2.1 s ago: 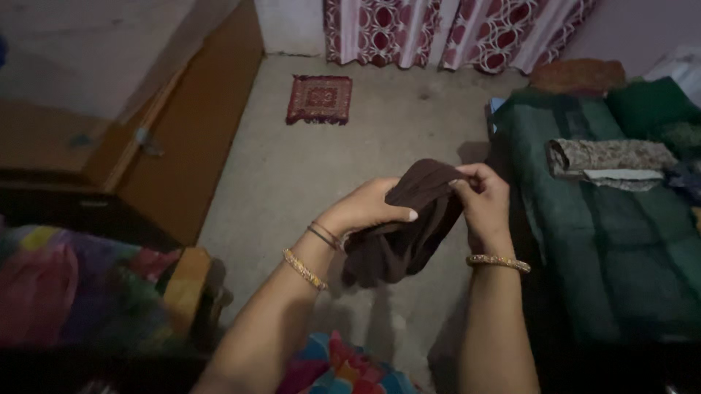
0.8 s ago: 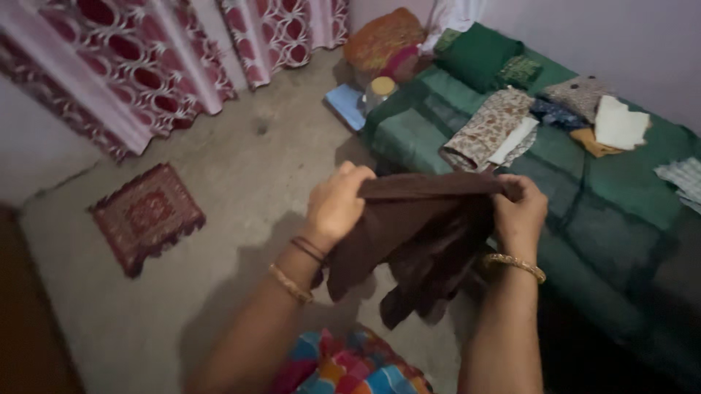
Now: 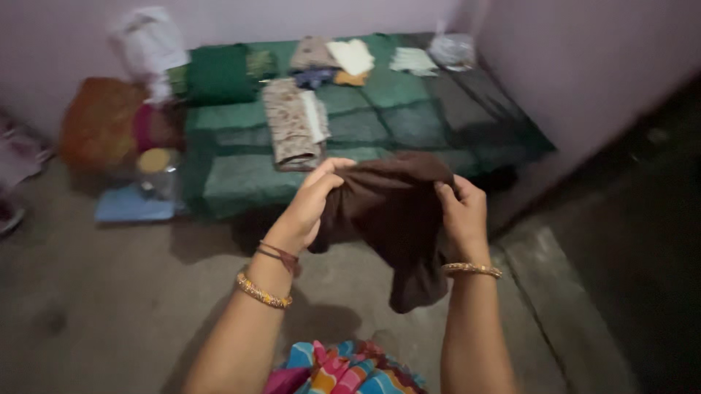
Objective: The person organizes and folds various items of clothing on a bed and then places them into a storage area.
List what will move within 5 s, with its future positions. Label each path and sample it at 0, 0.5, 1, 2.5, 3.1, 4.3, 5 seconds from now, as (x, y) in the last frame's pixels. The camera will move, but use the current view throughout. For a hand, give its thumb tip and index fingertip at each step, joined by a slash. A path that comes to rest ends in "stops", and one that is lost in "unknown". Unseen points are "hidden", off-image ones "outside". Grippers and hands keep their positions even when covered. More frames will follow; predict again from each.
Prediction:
dark brown garment: (396, 213) (403, 265) (478, 314) (462, 325) (447, 332) (441, 331) (346, 281)
left hand: (339, 180)/(357, 166) (391, 187)/(399, 189) (479, 261)/(484, 245) (559, 356)/(544, 279) (528, 339)/(520, 267) (470, 333)/(467, 268) (352, 222)/(326, 178)
right hand: (438, 182)/(433, 176) (466, 217)/(459, 214) (520, 279)/(518, 266) (457, 280)/(460, 263) (459, 307)/(458, 311) (439, 269)/(428, 250) (360, 245)/(349, 242)

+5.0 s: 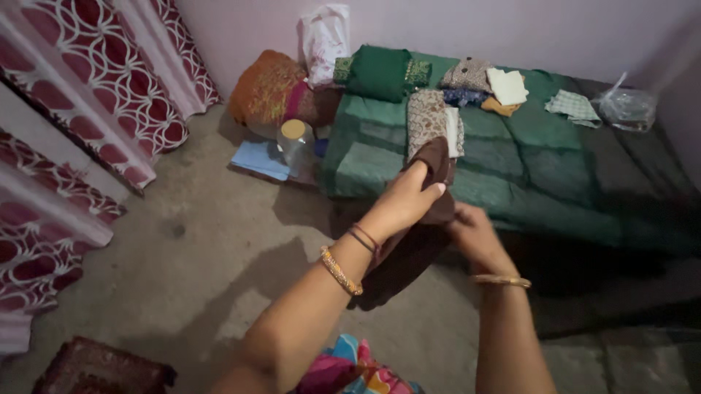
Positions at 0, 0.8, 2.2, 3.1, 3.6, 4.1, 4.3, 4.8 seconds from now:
dark brown garment: (416, 241) (483, 227) (430, 180) (429, 157) (420, 137) (404, 104) (416, 96) (394, 168)
left hand: (446, 184)/(437, 141) (424, 215)/(409, 200) (455, 118)/(465, 104) (479, 117)/(455, 62) (424, 43)/(403, 2) outside outside (383, 128)/(382, 127)
right hand: (440, 219)/(431, 213) (618, 139)/(613, 133) (382, 223)/(378, 216) (391, 213)/(402, 198) (421, 211)/(423, 208) (456, 182)/(450, 174) (515, 147)/(512, 140) (442, 167)/(438, 166)

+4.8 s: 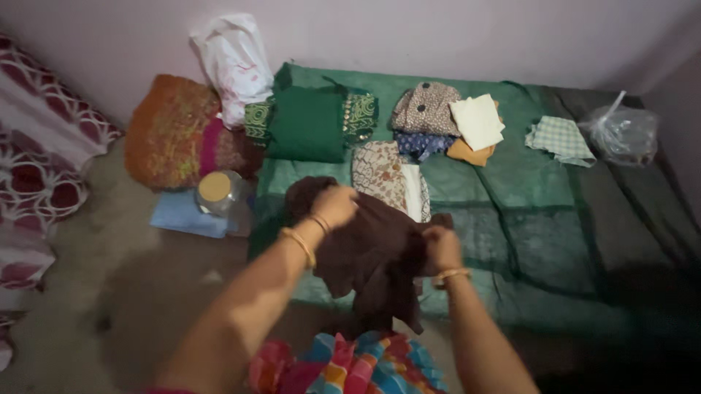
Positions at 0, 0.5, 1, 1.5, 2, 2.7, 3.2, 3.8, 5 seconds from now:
dark brown garment: (372, 246) (357, 219) (360, 222) (356, 211) (342, 217) (360, 218) (382, 226) (394, 200) (372, 121)
brown speckled garment with buttons: (425, 109) (425, 109) (425, 109) (425, 109) (425, 109) (425, 109) (425, 109) (425, 109) (438, 102)
small beige folded paper: hidden hidden hidden hidden hidden hidden hidden (433, 199) (458, 142)
left hand: (356, 205)/(355, 200) (397, 216)/(394, 216) (392, 217)/(391, 218) (404, 214)/(400, 211) (416, 228)/(413, 226) (415, 218)/(411, 215) (404, 210)/(399, 208) (402, 205)/(396, 211) (442, 106)/(427, 96)
right hand: (430, 235)/(426, 233) (419, 235)/(418, 235) (396, 253)/(396, 240) (397, 238)/(392, 227) (399, 256)/(397, 250) (408, 249)/(410, 252) (432, 218)/(429, 220) (443, 198)/(440, 201) (459, 141)/(454, 138)

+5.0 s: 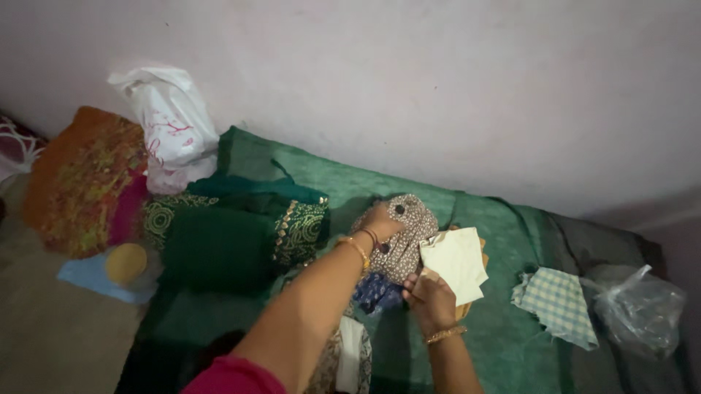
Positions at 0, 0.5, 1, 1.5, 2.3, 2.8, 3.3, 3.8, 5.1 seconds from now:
brown speckled garment with buttons: (399, 235) (384, 287) (376, 282) (379, 291) (375, 318) (365, 345) (377, 329) (368, 338) (358, 344)
small beige folded paper: (425, 279) (446, 273) (419, 282) (413, 296) (429, 291) (384, 322) (404, 306) (396, 288) (400, 306)
left hand: (406, 226)/(387, 205) (341, 355)/(344, 357) (363, 283)/(347, 261) (391, 242)/(389, 229) (389, 328)/(393, 295) (364, 332)/(366, 335) (381, 338)/(384, 315) (347, 276)/(350, 272) (361, 345)/(372, 309)
right hand: (426, 278)/(420, 270) (444, 276)/(439, 268) (413, 288)/(411, 290) (413, 298)/(405, 300) (424, 291)/(420, 292) (385, 324)/(378, 321) (403, 313)/(399, 314) (399, 290)/(396, 287) (405, 306)/(404, 306)

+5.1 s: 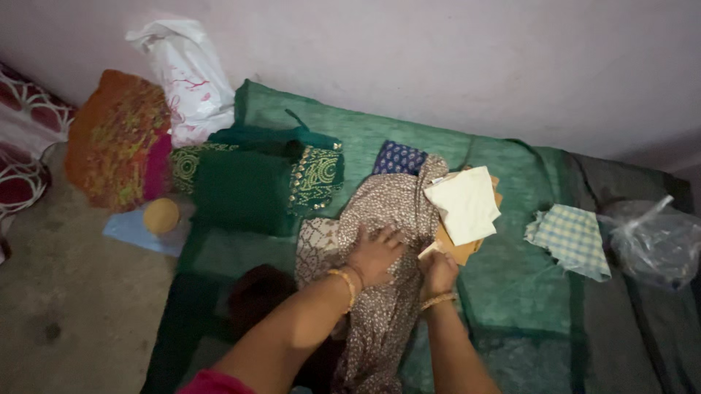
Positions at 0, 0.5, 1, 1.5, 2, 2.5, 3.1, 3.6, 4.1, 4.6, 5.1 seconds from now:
brown speckled garment with buttons: (386, 263) (385, 267) (390, 246) (398, 247) (397, 251) (390, 262) (381, 273) (377, 278) (384, 260) (395, 247) (428, 191)
small beige folded paper: (430, 251) (406, 260) hidden hidden hidden hidden hidden hidden hidden hidden hidden
left hand: (390, 279)/(403, 248) (381, 255)/(397, 231) (384, 257)/(402, 236) (386, 268)/(409, 243) (377, 278)/(399, 256) (366, 279)/(392, 248) (369, 324)/(389, 321) (335, 324)/(340, 303) (336, 338)/(337, 320) (342, 343)/(350, 323) (352, 301)/(359, 286)
right hand: (435, 251)/(434, 251) (410, 263)/(406, 254) (405, 238)/(410, 237) (410, 230)/(409, 218) (403, 222)/(398, 214) (391, 265)/(394, 262) outside/(365, 378) (381, 309)/(385, 285) (409, 264)/(419, 237) (394, 288)/(387, 263) (399, 218)/(409, 187)

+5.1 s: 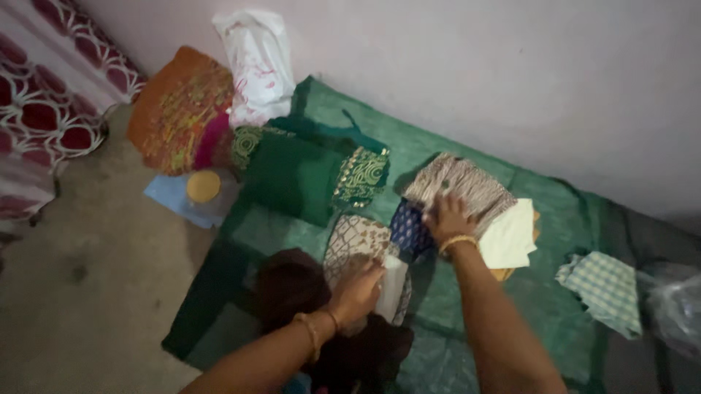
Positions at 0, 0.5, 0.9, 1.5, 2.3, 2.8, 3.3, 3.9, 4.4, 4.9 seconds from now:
dark brown garment: (323, 317) (326, 322) (327, 333) (497, 385) outside outside outside outside outside outside
brown speckled garment with buttons: (460, 192) (469, 210) stops
left hand: (376, 286)/(385, 272) (294, 284)/(257, 270) (322, 278)/(322, 271) outside/(434, 354) outside outside unknown
right hand: (424, 217)/(438, 188) (382, 276)/(384, 254) (328, 329)/(332, 282) outside unknown

